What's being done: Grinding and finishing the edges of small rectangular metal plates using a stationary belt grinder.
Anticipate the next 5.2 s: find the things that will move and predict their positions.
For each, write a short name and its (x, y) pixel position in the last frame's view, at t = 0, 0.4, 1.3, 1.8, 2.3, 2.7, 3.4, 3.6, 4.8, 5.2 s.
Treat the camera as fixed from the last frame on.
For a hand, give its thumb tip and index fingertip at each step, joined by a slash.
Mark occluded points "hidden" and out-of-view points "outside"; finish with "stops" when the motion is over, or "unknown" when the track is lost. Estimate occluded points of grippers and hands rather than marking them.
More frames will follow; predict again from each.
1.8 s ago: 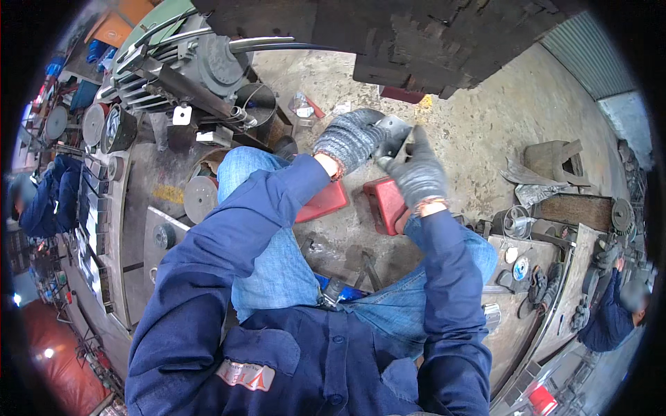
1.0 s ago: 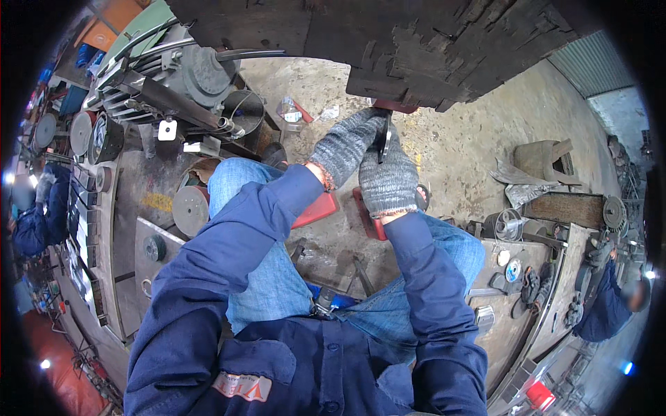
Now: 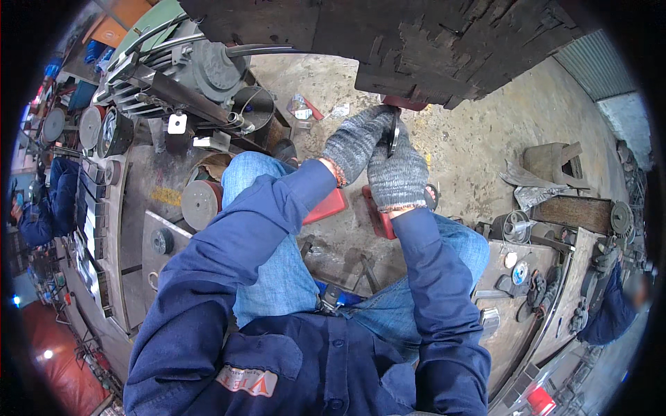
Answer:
rectangular metal plate with holes: (394, 134) (391, 117) (402, 146) (400, 122) (393, 135) (394, 152) (387, 136) (388, 131) (393, 131) (405, 160)
left hand: (385, 117)/(398, 117) (384, 120)/(393, 119) (394, 133)/(404, 123) (396, 124)/(404, 120) (386, 128)/(390, 122) (387, 148)/(393, 134) (382, 131)/(396, 128) (383, 123)/(396, 118) (384, 134)/(392, 121) (399, 153)/(409, 135)
right hand: (380, 143)/(393, 124) (381, 125)/(390, 119) (386, 154)/(403, 129) (390, 128)/(399, 124) (390, 152)/(394, 156) (382, 173)/(387, 162) (373, 153)/(390, 136) (375, 141)/(388, 130) (379, 143)/(390, 130) (386, 171)/(406, 137)

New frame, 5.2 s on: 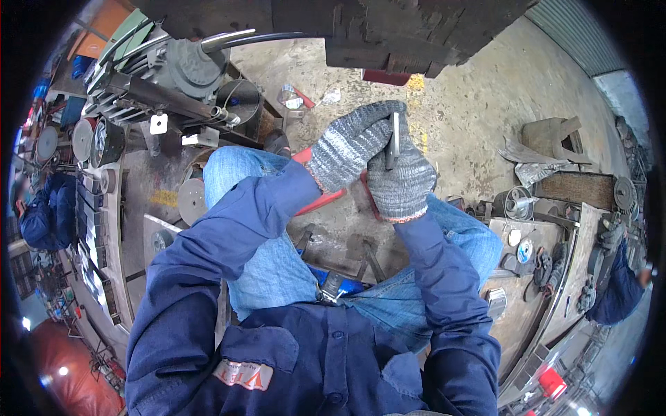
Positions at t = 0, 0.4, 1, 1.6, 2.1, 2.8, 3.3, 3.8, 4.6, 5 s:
rectangular metal plate with holes: (393, 138) (392, 114) (394, 107) (392, 105) (382, 102) (403, 268) (460, 293) (496, 358) (477, 338) hidden
left hand: (386, 131)/(396, 112) (385, 114)/(398, 106) (380, 114)/(390, 101) (385, 106)/(390, 104) (377, 104)/(383, 98) (388, 269)/(400, 241) (402, 257)/(417, 231) (328, 148)/(333, 134) (337, 161)/(344, 152) (345, 166)/(349, 156)
right hand: (376, 152)/(393, 115) (380, 130)/(394, 111) (380, 118)/(392, 105) (374, 121)/(392, 103) (371, 117)/(383, 104) (387, 285)/(400, 263) (474, 309)/(463, 298) (497, 364)/(494, 359) (475, 339)/(483, 339) (486, 309)/(512, 305)

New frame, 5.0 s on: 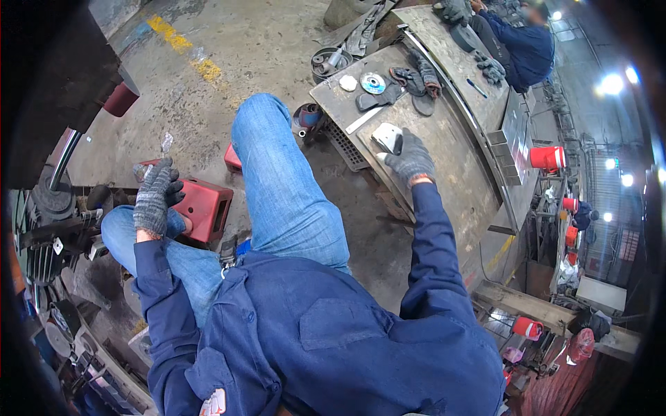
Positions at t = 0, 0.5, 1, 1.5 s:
rectangular metal plate with holes: (388, 135) (383, 134) (360, 99) (165, 120)
left hand: (164, 171)/(169, 163) (165, 173)/(170, 165) (220, 164)/(210, 132) (154, 124)/(162, 118)
right hand: (390, 152)/(410, 128) (384, 154)/(398, 134) (350, 97)/(350, 72) (162, 129)/(165, 129)

